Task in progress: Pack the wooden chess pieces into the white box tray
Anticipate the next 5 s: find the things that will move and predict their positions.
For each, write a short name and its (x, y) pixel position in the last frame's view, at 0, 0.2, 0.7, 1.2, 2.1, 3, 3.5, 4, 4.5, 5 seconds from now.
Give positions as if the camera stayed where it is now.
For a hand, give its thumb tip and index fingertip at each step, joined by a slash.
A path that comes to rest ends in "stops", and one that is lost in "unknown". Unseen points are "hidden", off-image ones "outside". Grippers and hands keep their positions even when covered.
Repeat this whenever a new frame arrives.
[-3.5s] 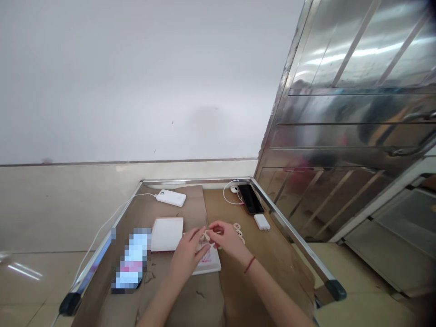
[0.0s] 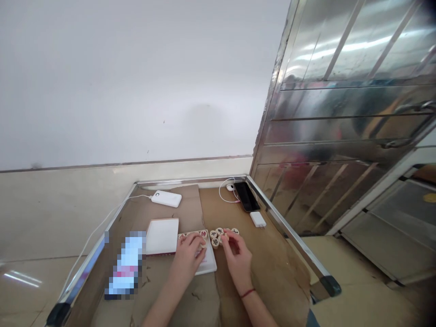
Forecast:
round wooden chess piece, black character: (213, 234) (213, 234) (213, 234) (213, 234) (213, 233) (213, 233) (194, 234) (195, 242) (197, 244) (184, 256)
left hand: (201, 247)/(205, 247) (206, 248)/(208, 249) (203, 246)/(205, 242) (184, 257)/(187, 252) (183, 257)/(187, 256) (183, 255)/(187, 255) (183, 256)/(181, 242) (183, 259)/(184, 255) (183, 261)/(186, 263) (175, 254)/(180, 254)
right hand: (224, 239)/(224, 234) (220, 241)/(218, 238) (217, 247)/(211, 239) (211, 250)/(205, 250) (213, 234)/(208, 236) (212, 234)/(209, 235) (194, 234)/(192, 231) (193, 242)/(193, 236) (196, 246)/(195, 242) (190, 263)/(178, 257)

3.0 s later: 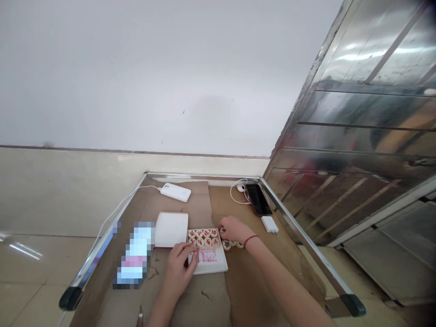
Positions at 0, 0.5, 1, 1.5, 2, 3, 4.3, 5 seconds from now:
round wooden chess piece, black character: (223, 232) (207, 231) (208, 240) (211, 243) (195, 253) (192, 251) hidden hidden
round wooden chess piece, black character: (230, 231) (230, 231) (230, 231) (230, 231) (230, 231) (231, 228) (202, 255) (203, 256)
left hand: (194, 252)/(198, 251) (194, 252)/(193, 238) (194, 255)/(195, 251) (193, 257)/(196, 259) (187, 250)/(191, 250) (192, 256)/(196, 259) (199, 261)/(203, 248) (201, 259)/(204, 257)
right hand: (222, 233)/(219, 233) (208, 232)/(205, 228) (207, 240)/(206, 234) (210, 245)/(208, 240) (201, 260)/(189, 253) (229, 227)/(228, 225) (203, 256)/(201, 252) (227, 250)/(226, 244)

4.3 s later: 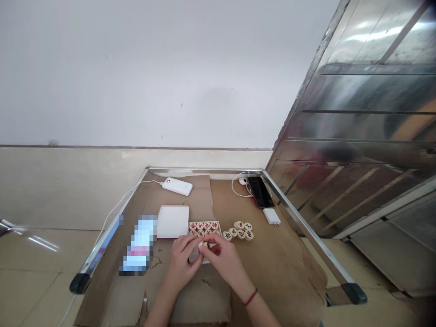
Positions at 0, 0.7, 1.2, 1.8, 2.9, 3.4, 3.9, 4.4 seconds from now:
round wooden chess piece, black character: (238, 225) (238, 225) (238, 225) (238, 225) (235, 225) (237, 223) (223, 226) (225, 237)
left hand: (200, 251)/(204, 239) (202, 250)/(205, 247) (202, 249)/(204, 251) (193, 241)/(197, 242) (193, 244)/(197, 242) (192, 244)/(196, 235) (192, 244)/(196, 235) (202, 246)/(204, 242)
right hand: (203, 247)/(201, 243) (227, 241)/(226, 235) (227, 245)/(222, 237) (206, 246)/(208, 248) (229, 223)/(226, 222) (237, 224)/(236, 225) (220, 224)/(219, 224) (223, 238)/(222, 234)

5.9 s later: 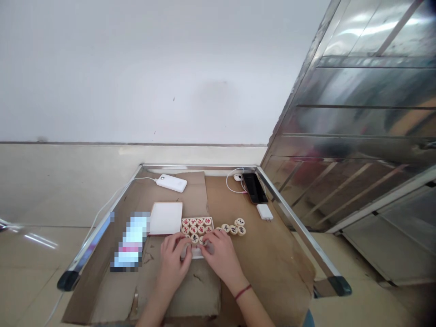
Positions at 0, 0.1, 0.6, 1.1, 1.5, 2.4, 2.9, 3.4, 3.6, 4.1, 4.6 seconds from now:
round wooden chess piece, black character: (240, 223) (240, 223) (240, 223) (238, 220) (230, 218) (214, 240) (211, 238) stops
round wooden chess piece, black character: (219, 231) (219, 231) (219, 231) (219, 231) (219, 231) hidden hidden (219, 230) (220, 226) (191, 248) (189, 249)
left hand: (187, 246)/(191, 242) (186, 247)/(191, 243) (185, 245)/(190, 243) (185, 246)/(190, 243) (184, 244)/(190, 239) (200, 247)/(207, 241) (188, 255)/(192, 250) (190, 257)/(191, 259) (190, 257)/(191, 256) (176, 251)/(183, 252) (179, 251)/(186, 247)
right hand: (205, 244)/(203, 246) (206, 245)/(204, 244) (207, 244)/(204, 243) (235, 219)/(239, 220) (229, 218)/(226, 217) (215, 244)/(208, 237) (217, 240)/(213, 240) (224, 235)/(214, 229) (222, 230)/(215, 225) (194, 253)/(189, 248) (192, 255)/(190, 252)

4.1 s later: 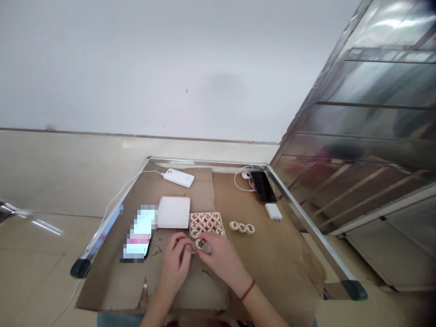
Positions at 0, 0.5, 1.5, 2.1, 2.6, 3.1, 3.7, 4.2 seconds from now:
round wooden chess piece, black character: (234, 225) (234, 225) (233, 225) (211, 239) (216, 239) (217, 239) (217, 242) (206, 242)
left hand: (185, 246)/(192, 247) (187, 245)/(194, 242) (193, 247)/(199, 243) (202, 244)/(209, 232) (204, 249)/(210, 244) (206, 251)/(208, 249) (203, 246)/(206, 245) (197, 248)/(202, 242)
right hand: (203, 249)/(198, 243) (200, 250)/(199, 247) (236, 229)/(230, 225) (211, 245)/(207, 236) (217, 242)/(216, 235) (218, 243)/(216, 237) (217, 248)/(214, 241) (212, 248)/(207, 240)

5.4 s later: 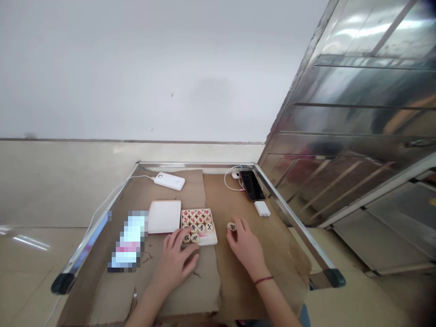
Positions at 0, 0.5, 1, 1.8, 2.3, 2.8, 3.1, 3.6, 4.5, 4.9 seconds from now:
round wooden chess piece, black character: (232, 226) (227, 225) (207, 237) (211, 237) (205, 238) (204, 237) (204, 236) (204, 236) hidden hidden
round wooden chess piece, black character: (241, 227) (241, 227) (241, 227) (241, 227) (241, 227) (241, 227) (241, 227) (239, 226) (215, 234) (216, 234)
left hand: (193, 252)/(197, 249) (192, 252)/(197, 241) (197, 245)/(202, 234) (198, 242)/(203, 236) (197, 242)/(201, 236) (198, 242)/(201, 240) (198, 242)/(201, 239) (201, 244)/(207, 235) (207, 247)/(211, 233) (207, 247)/(211, 235)
right hand: (234, 231)/(231, 220) (227, 229)/(225, 223) (207, 240)/(206, 233) (208, 241)/(210, 234) (207, 242)/(203, 237) (209, 243)/(206, 241) (209, 242)/(207, 240) (237, 230)/(238, 221) (213, 240)/(214, 230) (213, 241)/(213, 231)

